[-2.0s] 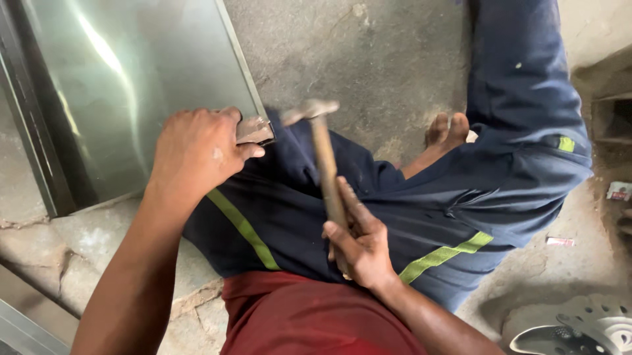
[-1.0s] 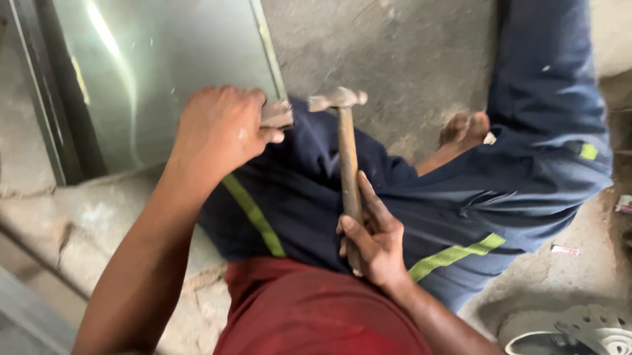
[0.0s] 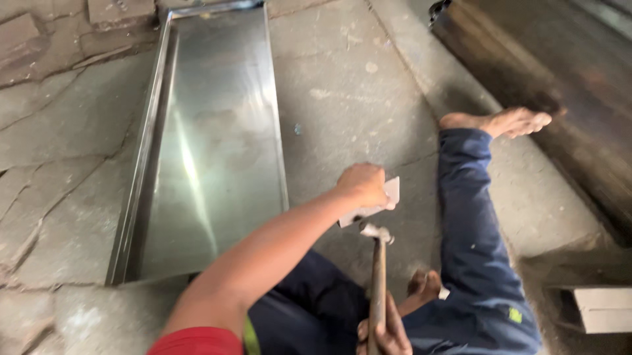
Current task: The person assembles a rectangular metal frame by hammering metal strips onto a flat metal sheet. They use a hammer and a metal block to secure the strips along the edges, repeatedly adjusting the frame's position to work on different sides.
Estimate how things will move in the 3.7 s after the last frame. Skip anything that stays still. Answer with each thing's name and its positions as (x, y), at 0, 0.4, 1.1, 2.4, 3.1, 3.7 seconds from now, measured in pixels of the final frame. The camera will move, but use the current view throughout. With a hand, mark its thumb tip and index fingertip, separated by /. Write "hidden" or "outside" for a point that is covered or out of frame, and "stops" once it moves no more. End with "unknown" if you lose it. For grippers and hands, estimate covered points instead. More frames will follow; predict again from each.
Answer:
wooden-handled ball-peen hammer: (378, 286) (373, 287) (358, 298) (396, 140) (360, 117) (362, 126)
rectangular sheet metal panel with raised edges: (209, 138) (219, 136) (143, 193) (200, 163) (221, 155) (221, 155)
left hand: (389, 211)/(372, 192) (325, 158)/(301, 111) (171, 258)/(169, 240) (320, 158)/(313, 133) (324, 161)/(319, 111) (325, 160)/(317, 112)
right hand: (382, 331)/(387, 295) (378, 327)/(382, 293) (360, 329)/(368, 301) (395, 142)/(399, 134) (360, 123)/(366, 115) (366, 134)/(369, 124)

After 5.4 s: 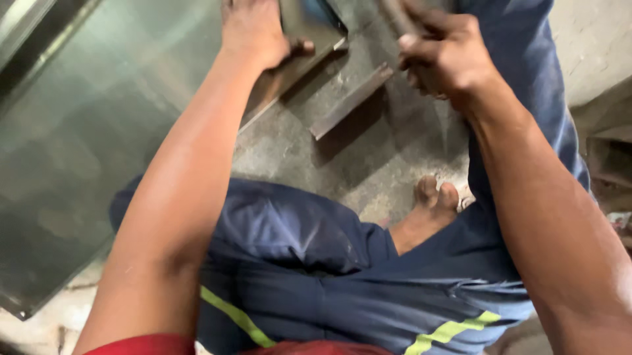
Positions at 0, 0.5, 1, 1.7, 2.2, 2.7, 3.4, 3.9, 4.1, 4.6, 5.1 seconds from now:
wooden-handled ball-peen hammer: (400, 22) (398, 34) (413, 59) (381, 36) (385, 0) outside outside outside (395, 24) (440, 74) (441, 68)
small metal block: (351, 104) (351, 104) (351, 104) (351, 104) (351, 104) (351, 104) (351, 104) (351, 104) (351, 104) (353, 133) (280, 28)
rectangular sheet metal panel with raised edges: (109, 99) (109, 99) (109, 99) (109, 99) (109, 99) (109, 99) (109, 99) (109, 99) (109, 99) (109, 99) (132, 97)
right hand: (405, 35)/(399, 1) (412, 63)/(407, 27) (423, 85)/(418, 48) (387, 82)/(389, 42) (391, 50)/(394, 8) (340, 20)/outside outside outside (408, 47)/(402, 9) (436, 110)/(445, 73) (439, 84)/(449, 48)

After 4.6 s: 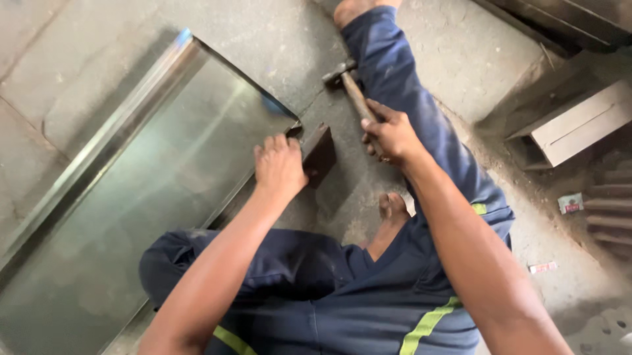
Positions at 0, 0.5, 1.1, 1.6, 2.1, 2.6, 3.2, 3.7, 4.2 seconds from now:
wooden-handled ball-peen hammer: (360, 106) (359, 103) (355, 93) (354, 92) (357, 91) (408, 196) (445, 258) (406, 231) (407, 239)
small metal block: (311, 158) (245, 107) (262, 104) (267, 99) (199, 78) (96, 179) (285, 194) (277, 191) (277, 181)
rectangular sheet metal panel with raised edges: (138, 197) (170, 176) (172, 169) (149, 164) (134, 175) (86, 302) (148, 244) (145, 246) (147, 232)
left hand: (315, 175)/(293, 153) (240, 116)/(242, 106) (246, 106)/(258, 100) (262, 110)/(267, 109) (190, 86)/(200, 74) (95, 195)/(132, 149) (277, 220)/(286, 211) (268, 214)/(278, 204) (270, 212)/(278, 197)
right hand: (365, 128)/(368, 106) (359, 111)/(362, 91) (354, 106)/(359, 89) (354, 105)/(358, 95) (360, 92)/(353, 108) (398, 221)/(399, 183) (452, 279)/(413, 255) (412, 251)/(379, 229) (406, 238)/(374, 229)

